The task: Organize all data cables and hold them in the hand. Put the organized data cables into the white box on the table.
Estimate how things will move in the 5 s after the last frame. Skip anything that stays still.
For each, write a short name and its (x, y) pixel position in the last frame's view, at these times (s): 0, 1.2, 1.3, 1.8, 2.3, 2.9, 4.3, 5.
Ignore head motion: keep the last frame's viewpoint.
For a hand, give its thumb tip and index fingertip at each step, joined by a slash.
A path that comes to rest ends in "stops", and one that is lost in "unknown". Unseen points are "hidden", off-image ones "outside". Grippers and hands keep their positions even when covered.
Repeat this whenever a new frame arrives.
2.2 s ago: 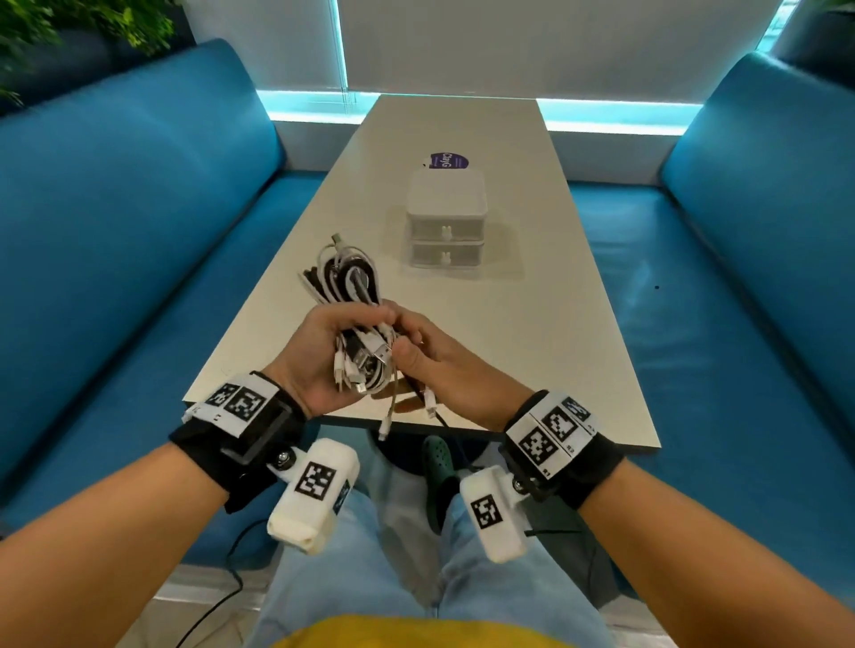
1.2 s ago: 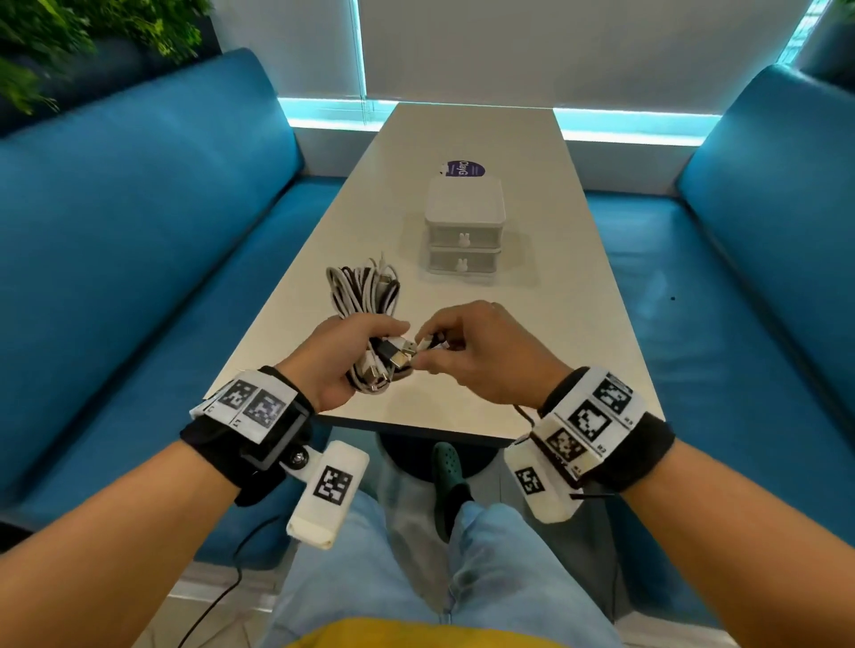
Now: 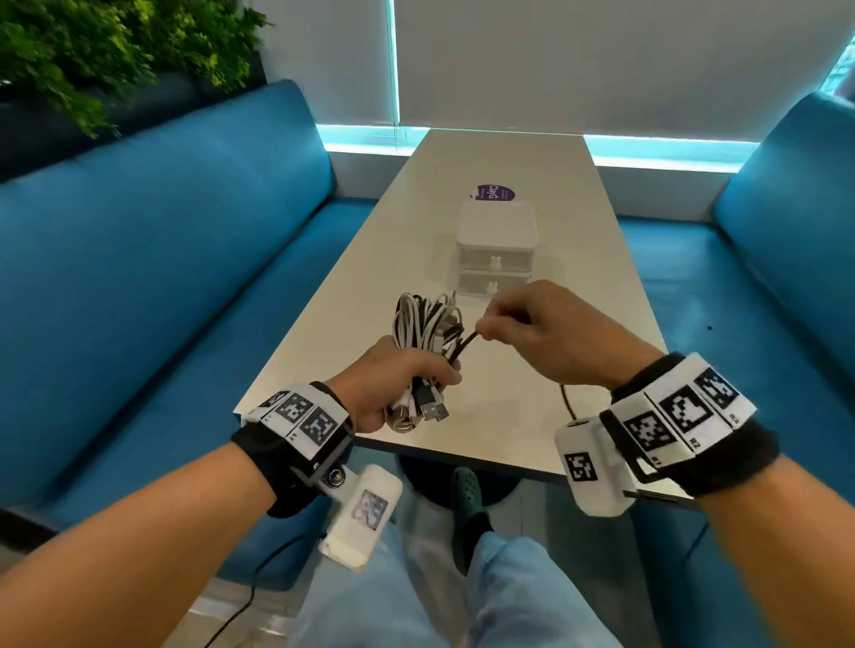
bundle of black and white data cables: (423, 358) (456, 341) (456, 348) (375, 323) (389, 339) (420, 353) (410, 311) (413, 326)
white plastic drawer box: (497, 244) (497, 244) (497, 244) (497, 244) (497, 244) (497, 244) (481, 247) (444, 307)
clear plastic drawer: (493, 282) (493, 282) (493, 282) (493, 282) (493, 282) (493, 282) (475, 288) (456, 372)
left hand: (457, 381)/(458, 368) (493, 388)/(501, 379) (492, 391)/(497, 380) (423, 323)/(428, 322) (431, 326)/(423, 339) (465, 345)/(473, 355) (427, 331)/(419, 320) (413, 352)/(413, 338)
right hand: (475, 320)/(486, 343) (494, 250)/(451, 264) (491, 251)/(447, 274) (459, 367)/(450, 360) (445, 341)/(437, 357) (424, 370)/(444, 374) (483, 273)/(482, 245) (488, 349)/(496, 349)

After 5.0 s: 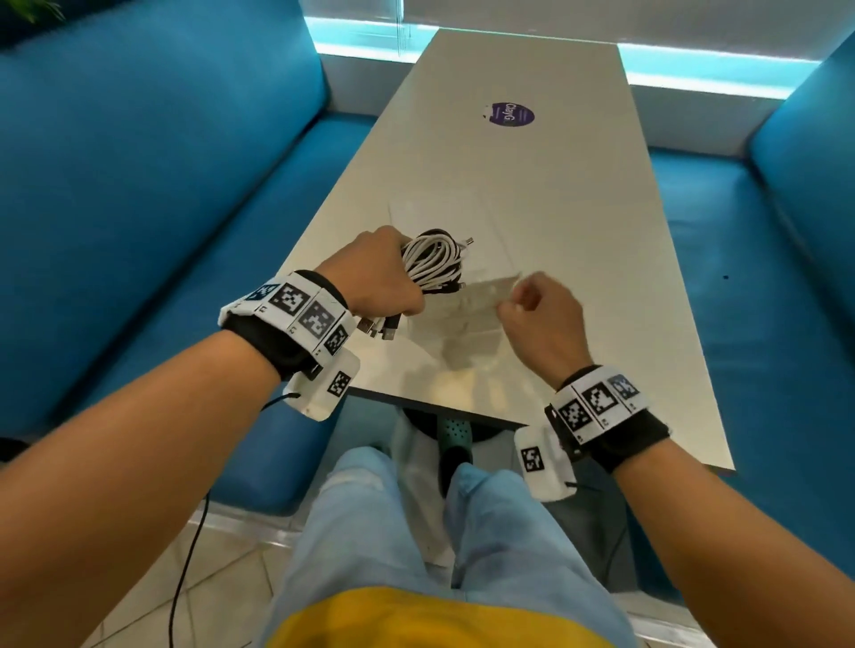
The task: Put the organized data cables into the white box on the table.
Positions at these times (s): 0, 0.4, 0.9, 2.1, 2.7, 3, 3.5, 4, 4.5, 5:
bundle of black and white data cables: (417, 274) (418, 284) (419, 284) (420, 287) (477, 347) (494, 360) (495, 363) (500, 348) (489, 346) (467, 341)
clear plastic drawer: (462, 325) (464, 338) (460, 350) (467, 371) (481, 381) stops
left hand: (416, 304)/(417, 287) (419, 307)/(421, 290) (424, 307)/(423, 286) (421, 308)/(424, 286) (452, 330)/(492, 260) (470, 348)/(521, 260) (478, 345)/(552, 270) (477, 361)/(544, 259) (436, 300)/(449, 261) (471, 334)/(443, 258)
right hand: (498, 302)/(507, 302) (458, 335)/(470, 350) (504, 312)/(515, 318) (519, 368)/(524, 373) (462, 316)/(465, 284) (446, 378)/(451, 346) (453, 380)/(459, 341) (484, 369)/(495, 360) (478, 365)/(505, 351) (442, 363)/(484, 347)

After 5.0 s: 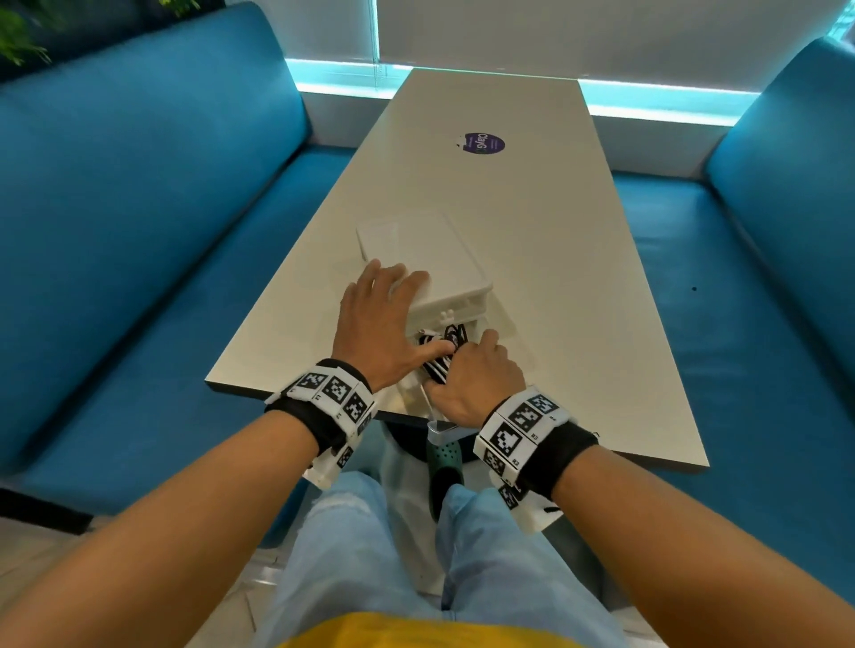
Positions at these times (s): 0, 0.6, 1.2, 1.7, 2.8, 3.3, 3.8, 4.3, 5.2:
clear plastic drawer: (454, 381) (454, 381) (454, 381) (454, 381) (454, 381) (454, 381) (454, 381) (454, 381) (452, 363)
left hand: (451, 344)/(421, 274) (452, 337)/(419, 281) (449, 342)/(416, 287) (428, 323)/(414, 293) (442, 342)/(426, 277) (444, 343)/(426, 277) (441, 355)/(428, 279) (448, 366)/(430, 280) (449, 354)/(426, 280)
right hand: (424, 375)/(464, 358) (445, 385)/(464, 348) (443, 397)/(446, 341) (437, 389)/(443, 347) (418, 371)/(433, 339) (420, 367)/(430, 335) (438, 397)/(441, 338) (423, 403)/(439, 337) (426, 363)/(440, 316)

